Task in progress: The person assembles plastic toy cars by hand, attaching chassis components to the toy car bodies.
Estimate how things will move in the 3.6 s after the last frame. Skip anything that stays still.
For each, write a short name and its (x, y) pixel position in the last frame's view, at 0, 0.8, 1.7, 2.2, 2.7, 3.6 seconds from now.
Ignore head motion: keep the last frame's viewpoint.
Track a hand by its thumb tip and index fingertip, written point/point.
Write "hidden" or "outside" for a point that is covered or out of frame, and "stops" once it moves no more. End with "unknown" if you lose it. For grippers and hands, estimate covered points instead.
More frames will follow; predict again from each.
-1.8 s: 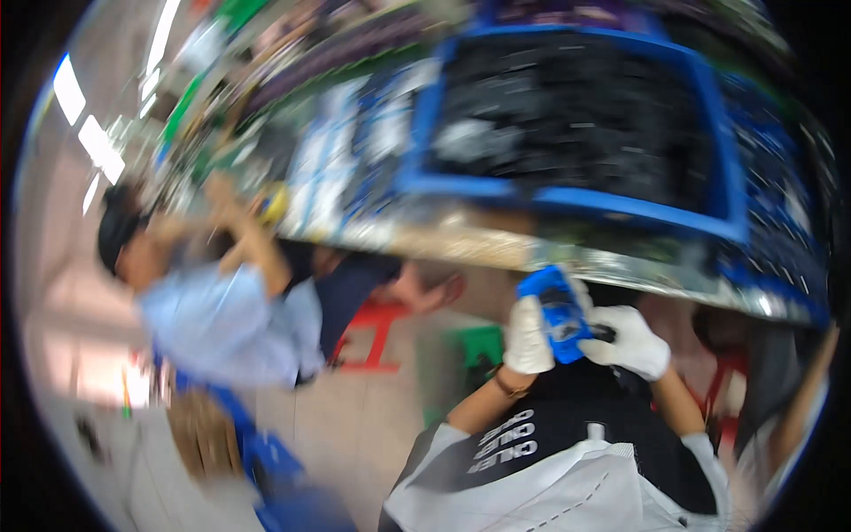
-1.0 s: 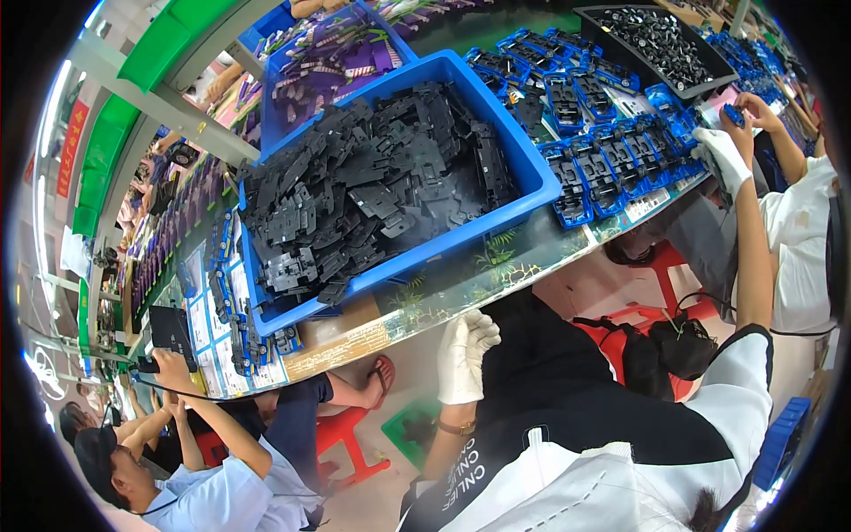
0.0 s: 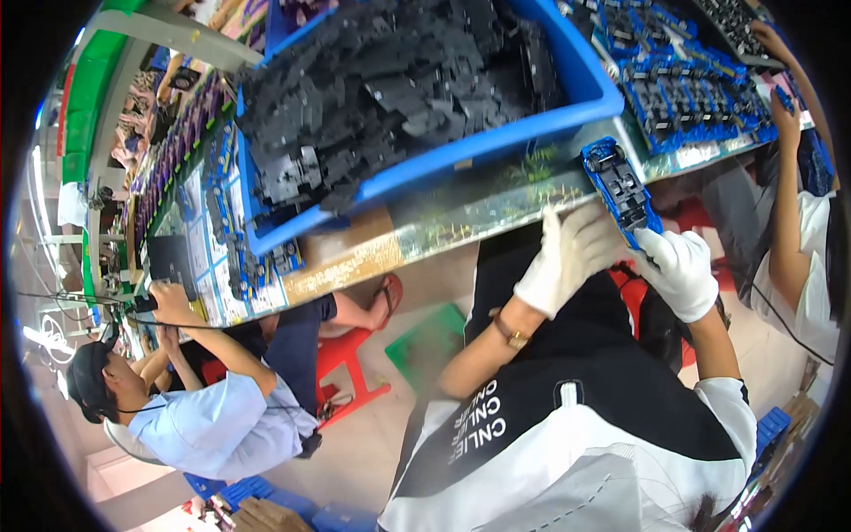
blue toy car body: (620, 193) (750, 127) (721, 87) (721, 87) (721, 87) hidden
blue toy car body with yellow stripes: (650, 106) (650, 106) (650, 107) (644, 209) (549, 271) (526, 268)
left hand: (554, 211)/(605, 210) (522, 243)/(550, 247) (516, 246)/(539, 251) (535, 242)/(572, 242) (481, 250)/(544, 230) (509, 259)/(522, 220)
right hand: (639, 249)/(644, 232) (745, 176)/(755, 169) (656, 170)/(663, 151) (646, 266)/(657, 263) (615, 290)/(623, 279) (588, 328)/(583, 291)

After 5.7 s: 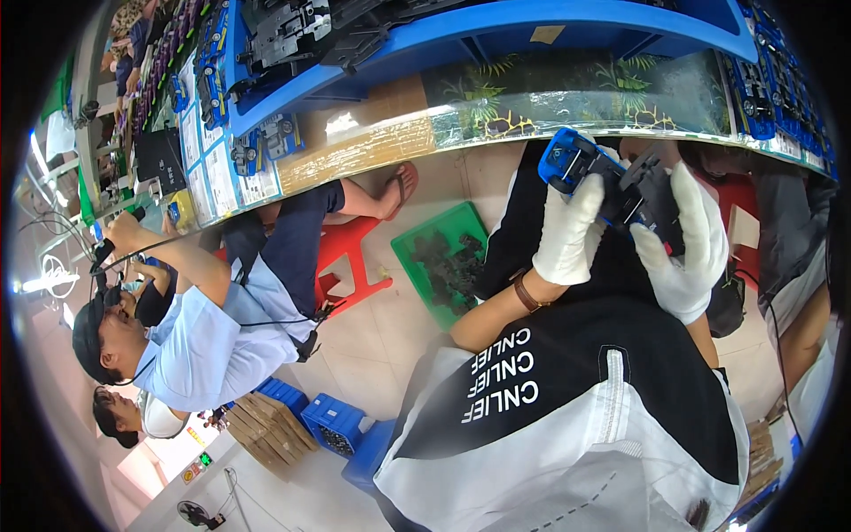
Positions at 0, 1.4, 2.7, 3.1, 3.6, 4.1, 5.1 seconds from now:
blue toy car body with yellow stripes: (594, 180) (579, 182) (590, 197) (584, 194) (573, 184) (585, 194) (590, 193)
black plastic chassis plate: (649, 194) (584, 188) (575, 209) (574, 197) (565, 185) (571, 206) (575, 205)
left hand: (600, 182)/(601, 150) (576, 171)/(570, 143) (605, 226)/(585, 163) (595, 204)/(585, 160) (576, 177)/(575, 151) (592, 213)/(567, 162) (585, 210)/(562, 161)
right hand: (637, 224)/(679, 167) (608, 241)/(624, 162) (610, 224)/(613, 172) (603, 221)/(612, 175) (590, 209)/(601, 165) (602, 217)/(616, 168) (606, 217)/(615, 167)

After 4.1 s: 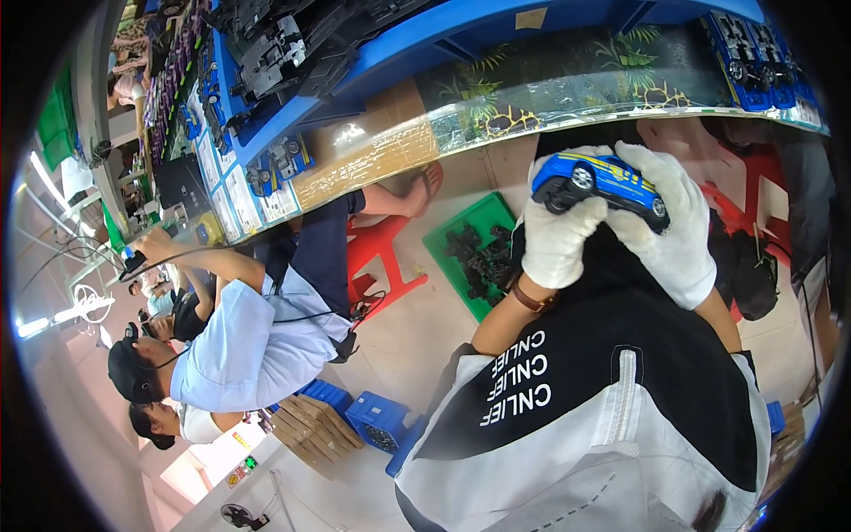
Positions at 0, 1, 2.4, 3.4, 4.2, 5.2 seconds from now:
blue toy car body with yellow stripes: (598, 186) (606, 183) (594, 172) (522, 198) (241, 179) (231, 186)
black plastic chassis plate: (585, 201) (591, 198) (591, 192) (509, 215) hidden hidden
blue toy car body: (738, 63) (738, 63) (738, 63) (738, 63) (738, 63) (659, 165)
left hand: (607, 207)/(577, 153) (601, 201)/(574, 151) (540, 186)/(556, 145) (481, 217)/(483, 177) (223, 186)/(230, 182) (563, 152)/(637, 105)
right hand: (620, 209)/(628, 156) (625, 208)/(629, 155) (638, 196)/(641, 149) (611, 252)/(602, 160) (742, 158)/(757, 133) (671, 226)/(730, 174)

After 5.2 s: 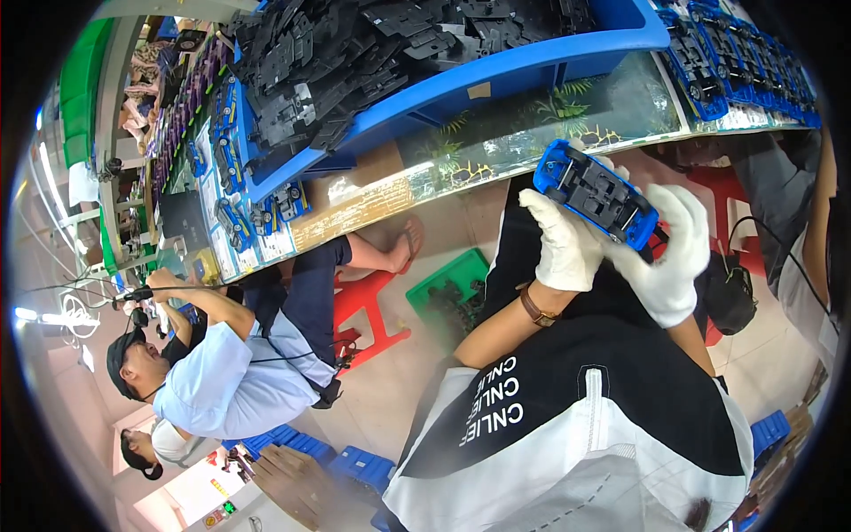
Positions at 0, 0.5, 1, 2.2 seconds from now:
blue toy car body: (594, 194) (587, 197) (564, 198) (510, 209)
left hand: (510, 193)/(577, 149) (508, 197)/(570, 153) (472, 194)/(554, 156) (432, 196)/(504, 166)
right hand: (614, 246)/(660, 189) (614, 236)/(645, 188) (628, 235)/(660, 156) outside

